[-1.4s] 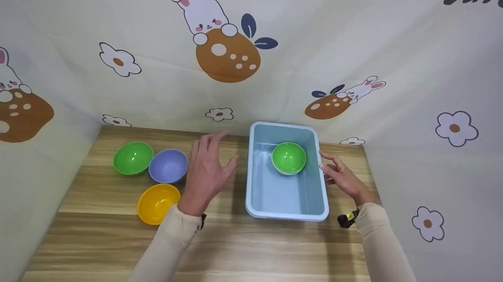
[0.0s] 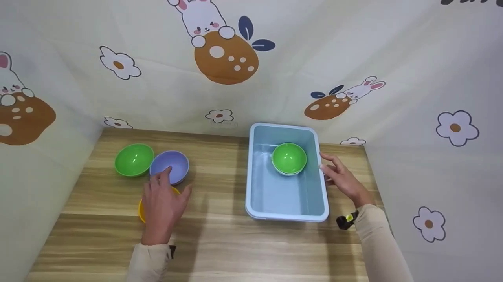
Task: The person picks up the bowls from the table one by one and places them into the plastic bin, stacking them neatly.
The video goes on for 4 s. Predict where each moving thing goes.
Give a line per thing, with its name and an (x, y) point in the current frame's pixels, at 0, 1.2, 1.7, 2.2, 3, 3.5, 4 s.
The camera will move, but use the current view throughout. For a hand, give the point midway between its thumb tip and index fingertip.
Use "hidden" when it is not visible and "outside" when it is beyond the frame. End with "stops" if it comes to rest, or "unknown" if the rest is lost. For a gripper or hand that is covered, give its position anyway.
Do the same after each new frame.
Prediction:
yellow plastic bowl: (160, 206) (160, 206) (161, 206) (162, 207) (161, 205) (163, 201) (172, 194)
left hand: (176, 179) (167, 193) (167, 195) (169, 198) (168, 197) (169, 193) (179, 187)

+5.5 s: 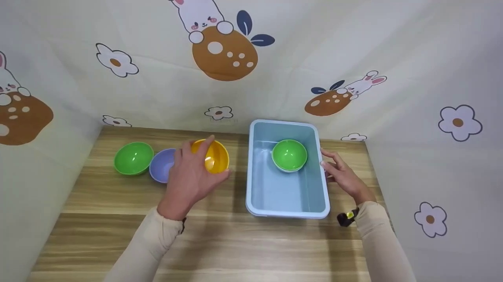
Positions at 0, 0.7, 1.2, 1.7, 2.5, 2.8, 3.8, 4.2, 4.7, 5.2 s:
yellow plastic bowl: (209, 157) (229, 144) (244, 140) (257, 140) (280, 136) (284, 132) (290, 133) (290, 134) (293, 135) (292, 139)
left hand: (218, 156) (240, 144) (255, 140) (267, 141) (290, 136) (294, 132) (300, 132) (299, 132) (303, 133) (302, 141)

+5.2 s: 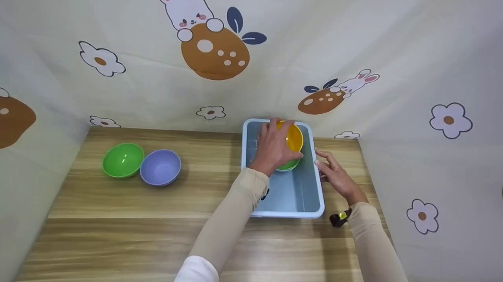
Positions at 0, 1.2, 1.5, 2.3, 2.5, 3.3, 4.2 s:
yellow plastic bowl: (285, 139) (288, 144) (286, 146) (285, 150) stops
left hand: (296, 140) (297, 145) (296, 147) (294, 152) stops

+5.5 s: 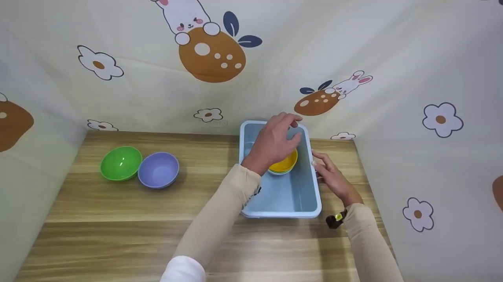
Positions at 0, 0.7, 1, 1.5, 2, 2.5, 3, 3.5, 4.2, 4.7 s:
left hand: (298, 129) (280, 129) (262, 126) (228, 128) (203, 128) (189, 134) (173, 147) (170, 155) (169, 161) (174, 163)

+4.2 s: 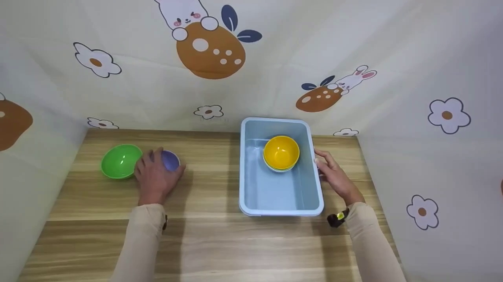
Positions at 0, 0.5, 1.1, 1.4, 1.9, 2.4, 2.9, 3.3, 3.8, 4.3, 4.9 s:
purple plastic bowl: (160, 168) (166, 168) (166, 169) (166, 169) (166, 168) (166, 161) (173, 152) (184, 148) (192, 146) (204, 142) (224, 133)
left hand: (170, 159) (175, 161) (176, 163) (175, 163) (175, 162) (174, 156) (182, 148) (194, 145) (202, 144) (214, 143) (235, 134)

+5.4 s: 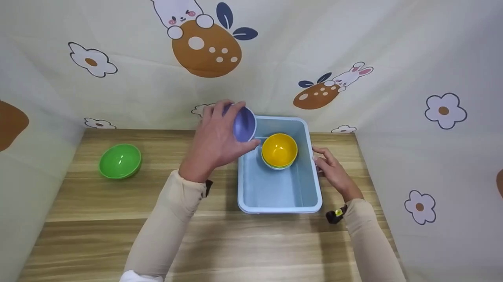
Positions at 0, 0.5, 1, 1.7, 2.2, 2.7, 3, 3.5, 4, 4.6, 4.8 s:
purple plastic bowl: (237, 124) (244, 122) (256, 123) (274, 127) (280, 133) (286, 134) (286, 133) (288, 133) (285, 138) (283, 143) (283, 143)
left hand: (248, 125) (256, 123) (268, 125) (285, 127) (291, 133) (296, 135) (297, 136) (299, 136) (296, 140) (294, 144) (294, 145)

